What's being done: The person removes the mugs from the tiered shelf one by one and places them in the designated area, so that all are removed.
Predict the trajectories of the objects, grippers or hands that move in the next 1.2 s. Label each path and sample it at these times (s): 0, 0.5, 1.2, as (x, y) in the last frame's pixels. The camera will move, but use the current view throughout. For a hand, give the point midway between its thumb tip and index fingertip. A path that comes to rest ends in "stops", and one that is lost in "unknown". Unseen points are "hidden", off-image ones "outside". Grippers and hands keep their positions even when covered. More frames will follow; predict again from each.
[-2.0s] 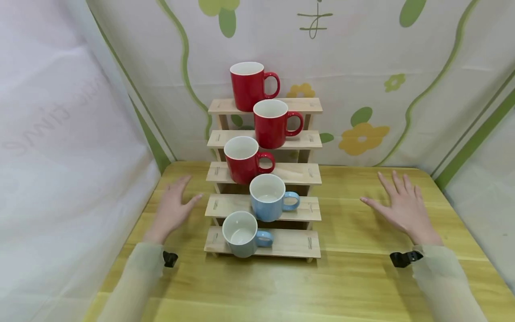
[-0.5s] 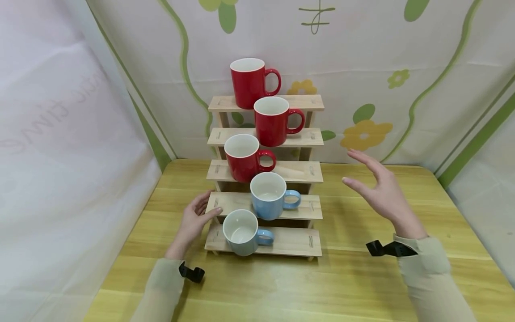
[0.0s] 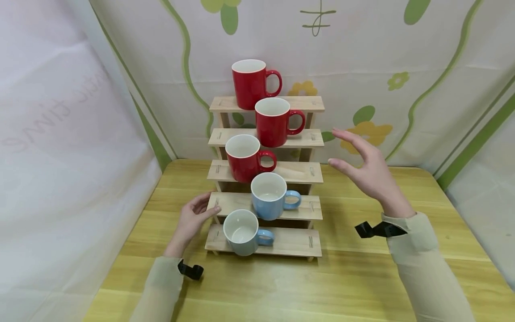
right hand: (333, 146) (313, 112) (306, 80)

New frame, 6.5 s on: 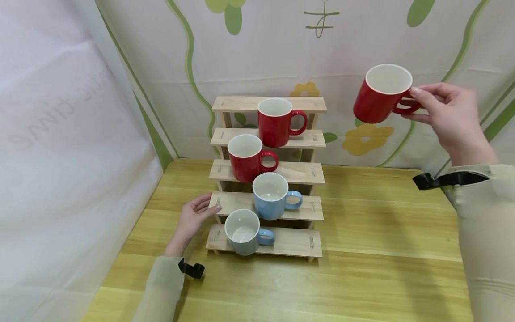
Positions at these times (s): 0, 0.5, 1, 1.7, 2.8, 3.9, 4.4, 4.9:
red mug: (382, 93) (370, 121) (357, 141) (346, 167) (334, 173) stops
right hand: (413, 89) (399, 120) (381, 140) (366, 167) (351, 174) (347, 182) (345, 183) (351, 152)

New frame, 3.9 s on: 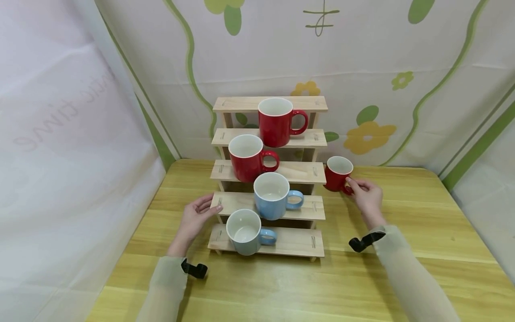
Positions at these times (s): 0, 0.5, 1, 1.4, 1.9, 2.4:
right hand: (349, 181) (347, 182) (353, 151) (334, 132) (310, 121) (301, 110)

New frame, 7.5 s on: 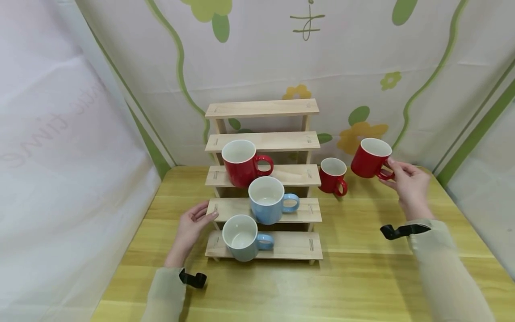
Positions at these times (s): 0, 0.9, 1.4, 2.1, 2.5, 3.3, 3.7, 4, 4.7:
red mug: (371, 158) (361, 172) stops
right hand: (391, 161) (375, 177) (371, 180) (376, 170) (374, 145) (316, 149) (289, 155) (273, 159) (261, 160)

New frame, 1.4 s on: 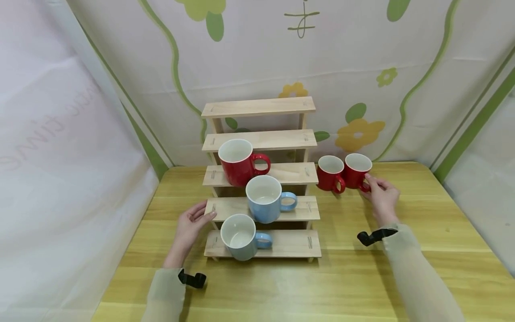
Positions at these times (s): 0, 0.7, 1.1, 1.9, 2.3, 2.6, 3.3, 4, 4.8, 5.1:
right hand: (369, 177) (373, 167) (371, 142) (312, 147) (286, 153) (270, 158) (258, 159) (256, 157) (261, 160) (262, 160)

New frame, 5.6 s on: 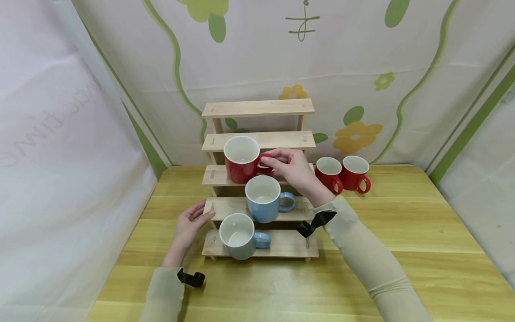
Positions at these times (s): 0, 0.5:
red mug: (242, 160) (249, 152)

